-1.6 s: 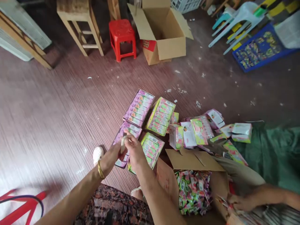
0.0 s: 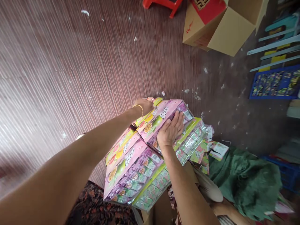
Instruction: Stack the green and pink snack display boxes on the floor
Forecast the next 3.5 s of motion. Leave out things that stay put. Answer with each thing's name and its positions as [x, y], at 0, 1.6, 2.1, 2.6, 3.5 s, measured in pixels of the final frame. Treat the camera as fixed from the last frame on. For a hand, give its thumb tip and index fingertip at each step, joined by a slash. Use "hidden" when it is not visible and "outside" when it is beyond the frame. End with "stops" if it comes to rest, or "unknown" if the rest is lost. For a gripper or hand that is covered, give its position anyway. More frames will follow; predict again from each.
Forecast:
small roll of clear tape: hidden hidden hidden [98, 130] [100, 180]
left hand: [152, 108]/[147, 112] [130, 116]/[127, 118] [135, 107]/[133, 107] [98, 129]/[94, 135] [113, 167]/[107, 163]
right hand: [170, 120]/[177, 111] [167, 121]/[176, 111] [168, 122]/[175, 109] [168, 119]/[176, 110] [140, 167]/[147, 155]

